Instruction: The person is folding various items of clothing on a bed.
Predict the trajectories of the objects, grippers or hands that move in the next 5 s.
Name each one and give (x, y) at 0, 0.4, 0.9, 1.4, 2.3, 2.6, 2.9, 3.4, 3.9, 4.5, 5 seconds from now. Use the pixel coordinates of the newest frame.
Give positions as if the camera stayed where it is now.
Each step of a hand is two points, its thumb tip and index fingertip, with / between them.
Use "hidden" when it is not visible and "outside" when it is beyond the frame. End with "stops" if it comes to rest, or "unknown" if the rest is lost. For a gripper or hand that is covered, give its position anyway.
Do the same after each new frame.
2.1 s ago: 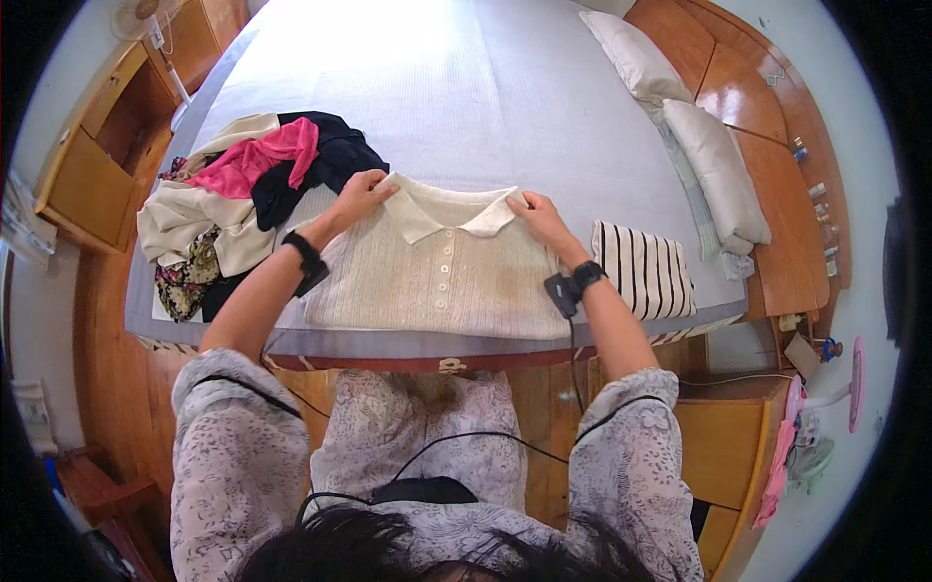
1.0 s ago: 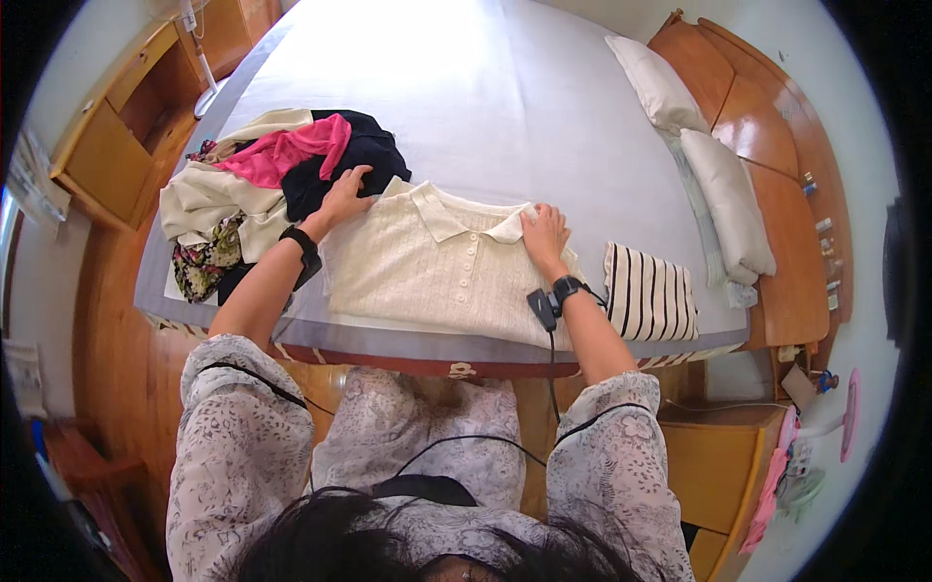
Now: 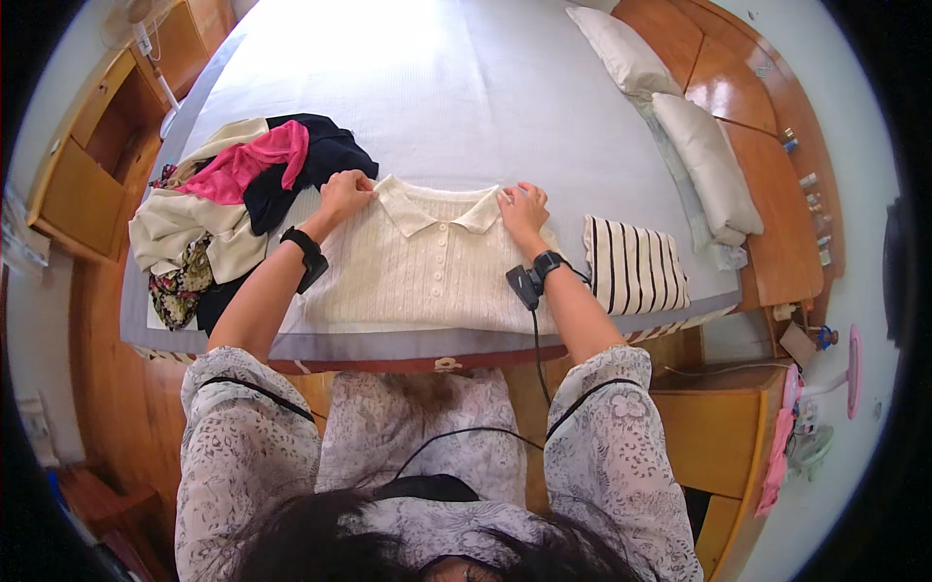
cream knit polo shirt: (435, 262) (433, 261) (435, 257) (437, 253) (441, 257) (441, 256) (437, 255) (446, 251) (429, 258) (415, 254) (419, 249)
left hand: (374, 193)/(366, 189) (371, 184)/(364, 183) (375, 183)/(371, 165) (419, 251)/(422, 217) (408, 249)/(416, 219) (409, 247)/(417, 217) (408, 248)/(416, 218) (419, 244)/(426, 214) (422, 249)/(425, 216) (301, 243)/(282, 218) (281, 226)/(274, 223)
right hand: (504, 195)/(509, 192) (493, 193)/(501, 187) (515, 189)/(521, 185) (540, 228)/(550, 224) (581, 245)/(575, 230) (568, 252)/(565, 244) (556, 271)/(560, 269) (556, 273)/(565, 272) (506, 255)/(519, 223) (452, 246)/(457, 219) (455, 247)/(459, 220)

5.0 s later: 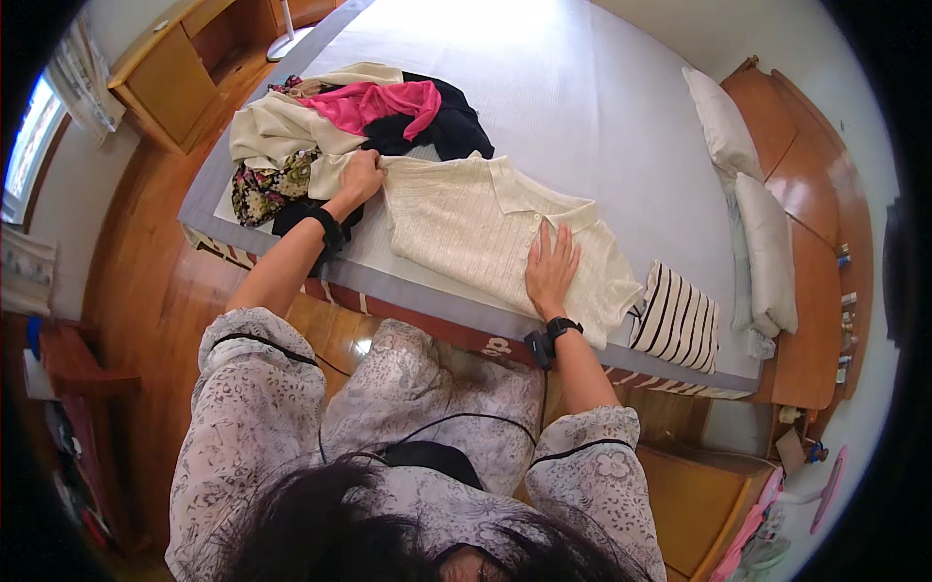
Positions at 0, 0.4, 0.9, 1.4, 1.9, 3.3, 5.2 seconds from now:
cream knit polo shirt: (504, 237) (498, 234) (504, 247) (505, 242) (514, 239) (533, 250) (541, 245)
left hand: (382, 173)/(375, 168) (378, 158)/(370, 157) (464, 236)/(470, 205) (476, 285)/(476, 245) (444, 255)/(457, 228) (461, 265)/(471, 251) (486, 250)/(495, 246)
right hand: (536, 246)/(547, 225) (532, 244)/(543, 221) (528, 246)/(541, 224) (509, 264)/(526, 231) (509, 293)/(519, 260) (543, 314)/(543, 288) (556, 301)/(553, 284)

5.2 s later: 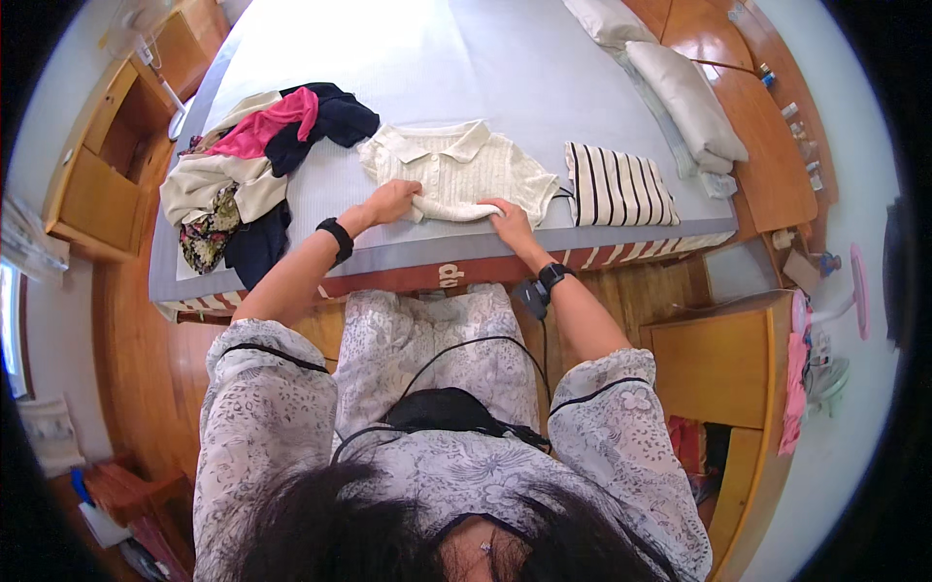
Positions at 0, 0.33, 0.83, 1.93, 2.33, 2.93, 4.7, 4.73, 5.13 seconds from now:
cream knit polo shirt: (454, 175) (456, 173) (462, 169) (440, 186) (441, 189) (414, 217) (415, 207) stops
left hand: (408, 200)/(416, 194) (411, 220)/(430, 197) (424, 194)/(435, 179) (447, 184)/(437, 175) (439, 194)/(431, 171) (439, 177)/(427, 163) (328, 251)/(345, 228) (328, 242)/(345, 220) (407, 142)/(431, 126)
right hand: (490, 216)/(482, 204) (490, 209)/(481, 201) (504, 219)/(498, 203) (464, 159)/(448, 166) (464, 162)/(443, 169) (486, 165)/(480, 169) (530, 188)/(529, 183) (527, 193)/(529, 187) (524, 193)/(526, 185)

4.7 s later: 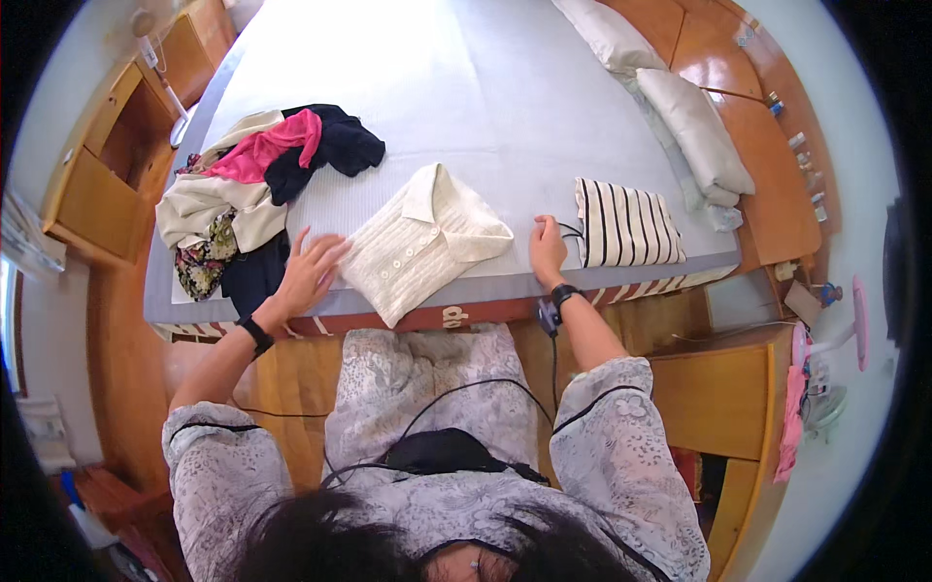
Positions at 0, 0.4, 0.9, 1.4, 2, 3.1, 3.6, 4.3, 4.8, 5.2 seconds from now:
left hand: (333, 274)/(351, 252) (419, 170)/(444, 156) (411, 188)/(425, 183) (409, 186)/(426, 179) (403, 197)/(425, 194) (421, 200)/(421, 169) unknown
right hand: (538, 229)/(540, 222) (536, 230)/(539, 220) (535, 230)/(540, 220) (505, 239)/(500, 213) (499, 263)/(489, 248) (491, 237)/(500, 219) (442, 236)/(452, 210) (464, 291)/(462, 291) (414, 284)/(412, 287) (414, 293)/(415, 292)

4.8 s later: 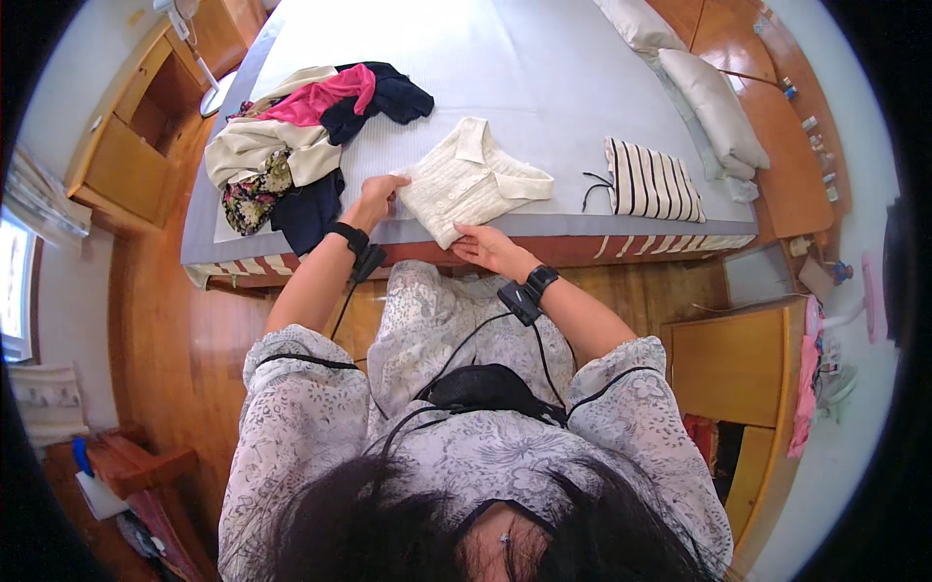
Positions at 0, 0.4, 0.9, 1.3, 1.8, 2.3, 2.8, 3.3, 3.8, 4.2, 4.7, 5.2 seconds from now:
cream knit polo shirt: (466, 183) (462, 184) (460, 184) (461, 190) (479, 198) (626, 176) (670, 178) (649, 176) (658, 177) stops
left hand: (410, 177)/(402, 184) (404, 199)/(399, 207) (430, 198)/(436, 198) (431, 197)/(437, 197) (440, 212)/(440, 205) (603, 167)/(602, 163) (639, 168)/(639, 165) (607, 190)/(596, 178) (426, 177)/(430, 152) (378, 195)/(376, 172) (374, 189)/(368, 170) (275, 188)/(259, 185)
right hand: (457, 224)/(454, 229) (457, 233)/(456, 234) (449, 237)/(440, 234) (454, 218)/(441, 210) (508, 201)/(490, 192) (640, 206)/(629, 198) (679, 195)/(675, 191) (682, 222)/(667, 211) (647, 198)/(643, 196) (600, 201)/(612, 194) (508, 193)/(524, 168) (505, 196)/(525, 169)

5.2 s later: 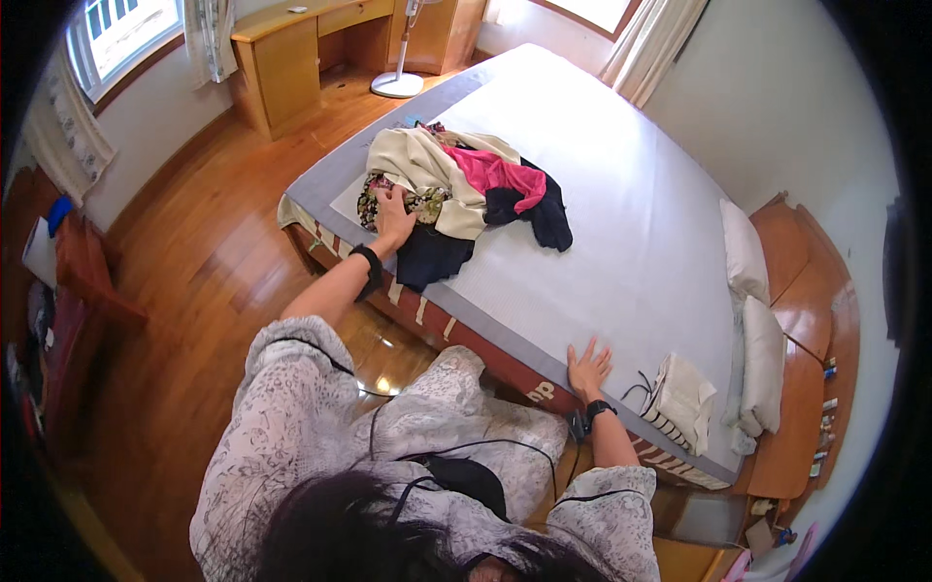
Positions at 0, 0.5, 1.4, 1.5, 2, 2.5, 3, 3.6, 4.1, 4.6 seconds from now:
dark floral garment: (396, 202) (419, 146) (632, 366) (627, 356) (595, 329) (575, 415) (596, 330) (550, 358) (547, 363) (544, 385)
left hand: (412, 210)/(402, 196) (438, 75)/(435, 79) (780, 148)/(778, 155) (654, 62)/(659, 68) (500, 88)/(518, 97) (477, 190)/(476, 197) (523, 287)/(554, 228) (469, 410)/(496, 389) (492, 373)/(508, 359) (552, 297)/(544, 317)
right hand: (570, 350)/(596, 339) (582, 347)/(583, 343) (588, 358)/(599, 328) (626, 361)/(631, 342) (732, 332)/(711, 349) (702, 385)/(683, 404) (607, 381)/(592, 391) (561, 397)/(558, 410) (556, 380)/(554, 394) (580, 420)/(582, 414)

